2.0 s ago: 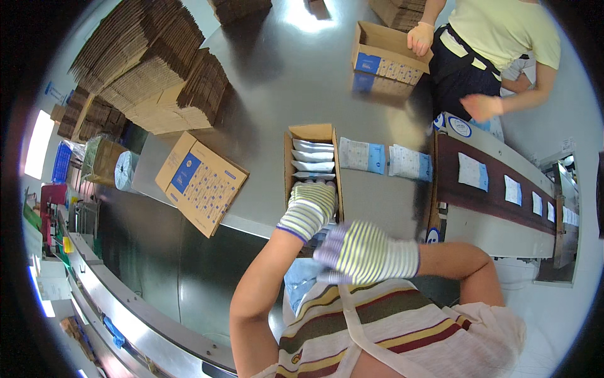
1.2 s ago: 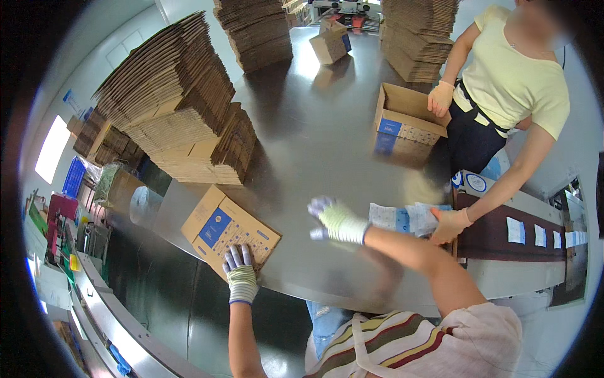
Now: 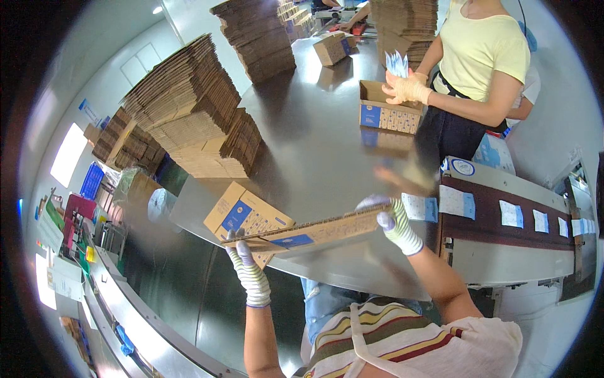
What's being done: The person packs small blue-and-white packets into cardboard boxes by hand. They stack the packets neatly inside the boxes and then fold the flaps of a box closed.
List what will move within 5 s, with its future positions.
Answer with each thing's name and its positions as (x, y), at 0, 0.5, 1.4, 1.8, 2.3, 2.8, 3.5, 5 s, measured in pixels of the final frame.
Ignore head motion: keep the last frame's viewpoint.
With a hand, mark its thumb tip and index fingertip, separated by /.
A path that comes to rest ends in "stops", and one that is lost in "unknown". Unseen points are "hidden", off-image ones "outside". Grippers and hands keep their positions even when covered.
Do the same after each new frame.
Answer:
cardboard box with blue label: (307, 233) (325, 228) (312, 232) (331, 229) (318, 241) (314, 228) (303, 209) (307, 212)
left hand: (242, 242)/(234, 230) (288, 261)/(281, 231) (330, 253)/(314, 230) (336, 268)/(321, 244) (275, 270)/(271, 257) (268, 245)/(266, 227) (322, 258)/(315, 256) (324, 249)/(314, 251)
right hand: (376, 214)/(364, 207) (365, 215)/(365, 190) (358, 215)/(365, 196) (329, 249)/(340, 219) (325, 268)/(327, 251) (327, 260)/(326, 240) (339, 253)/(341, 236) (340, 264)/(340, 253)

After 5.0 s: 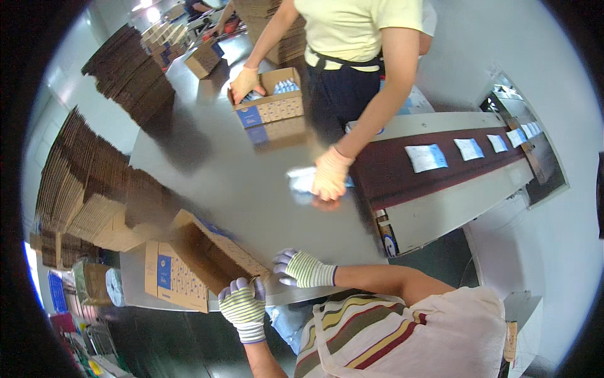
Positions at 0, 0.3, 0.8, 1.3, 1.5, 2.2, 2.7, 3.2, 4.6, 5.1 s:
cardboard box with blue label: (217, 255) (217, 255) (217, 253) (216, 252) (216, 253) (215, 256) (217, 252) (213, 254) (213, 262) (225, 266)
bunch of blue-and-white packets: hidden hidden (336, 190) (336, 190) (336, 190) (336, 190) (336, 190) (315, 217) (226, 277) (252, 290)
left hand: (255, 279)/(246, 286) (255, 278)/(246, 285) (256, 278)/(246, 284) (255, 279)/(246, 284) (255, 278)/(246, 284) (256, 278)/(246, 284) (259, 277)/(248, 283) (261, 278)/(251, 284) (204, 251)/(201, 242) (244, 273)/(240, 271)
right hand: (284, 280)/(279, 268) (284, 279)/(278, 268) (284, 279)/(278, 268) (284, 280)/(278, 268) (283, 279)/(278, 268) (296, 264)/(294, 256) (404, 159)/(395, 149) (329, 225)/(319, 203) (257, 281)/(236, 254) (262, 292)/(238, 271)

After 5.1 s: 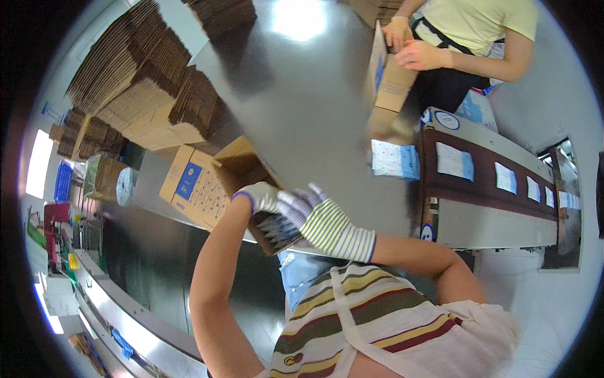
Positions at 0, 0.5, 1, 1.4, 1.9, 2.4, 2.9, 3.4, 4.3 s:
cardboard box with blue label: (260, 194) (263, 199) (261, 198) (260, 198) (280, 196) (291, 199) (268, 201) (275, 197) (281, 198)
bunch of blue-and-white packets: (279, 227) (285, 242) (288, 239) (290, 237) (310, 231) (296, 243) stops
bunch of blue-and-white packets: (394, 160) (412, 154) (399, 157) (376, 212) (238, 186) (264, 186) (271, 214) (295, 232) (299, 226)
bunch of blue-and-white packets: hidden hidden hidden hidden (397, 161) (397, 161) (397, 161) (397, 161) (375, 190)
left hand: (277, 207)/(273, 204) (290, 224)/(275, 224) (289, 225)/(276, 223) (293, 225)/(279, 225) (309, 223)/(299, 220) (269, 172)/(269, 165) (278, 190)/(275, 184) (287, 217)/(280, 202) (295, 214)/(287, 195)
right hand: (296, 232)/(281, 202) (369, 172)/(368, 151) (407, 153)/(402, 137) (382, 220)/(380, 191) (261, 194)/(254, 158) (286, 193)/(277, 169) (298, 263)/(285, 241) (319, 254)/(309, 224) (384, 198)/(386, 174)

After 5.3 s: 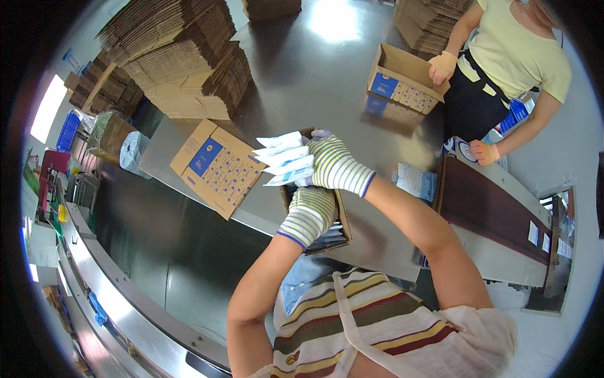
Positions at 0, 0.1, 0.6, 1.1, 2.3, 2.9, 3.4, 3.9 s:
cardboard box with blue label: (314, 194) (318, 192) (313, 181) (323, 29) outside stops
cardboard box with blue label: (217, 167) (217, 167) (217, 167) (215, 162) (326, 192) (296, 218) (313, 203) (315, 196)
bunch of blue-and-white packets: (286, 159) (290, 157) (310, 166) (310, 166) hidden hidden hidden hidden
left hand: (330, 207)/(322, 203) (334, 204)/(327, 197) (329, 212)/(324, 202) (251, 204)/(249, 186) (266, 242)/(258, 229) (238, 208)/(211, 198) (280, 222)/(260, 187) (263, 203)/(262, 182)
right hand: (303, 182)/(303, 143) (305, 182)/(304, 142) (326, 265)/(316, 251) (318, 91)/(319, 60) (417, 139)/(406, 134) (360, 212)/(354, 196) (359, 182)/(363, 162) (355, 182)/(357, 174)

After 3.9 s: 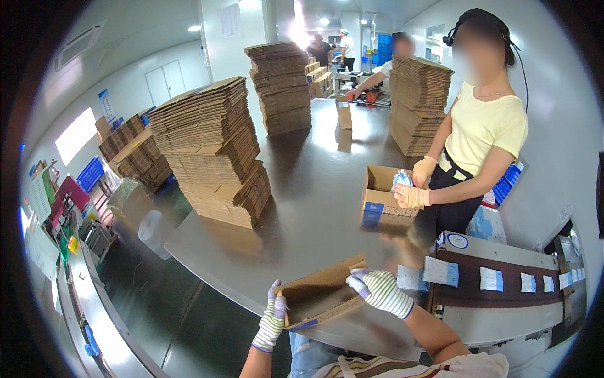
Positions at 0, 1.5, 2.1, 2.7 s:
cardboard box with blue label: (323, 294) (318, 292) (308, 272) (318, 298)
left hand: (281, 297)/(280, 282) (334, 314)/(321, 294) (314, 298)/(303, 282) (318, 331)/(322, 322)
right hand: (353, 281)/(355, 276) (336, 276)/(340, 271) (367, 271)/(382, 250) (310, 313)/(315, 296)

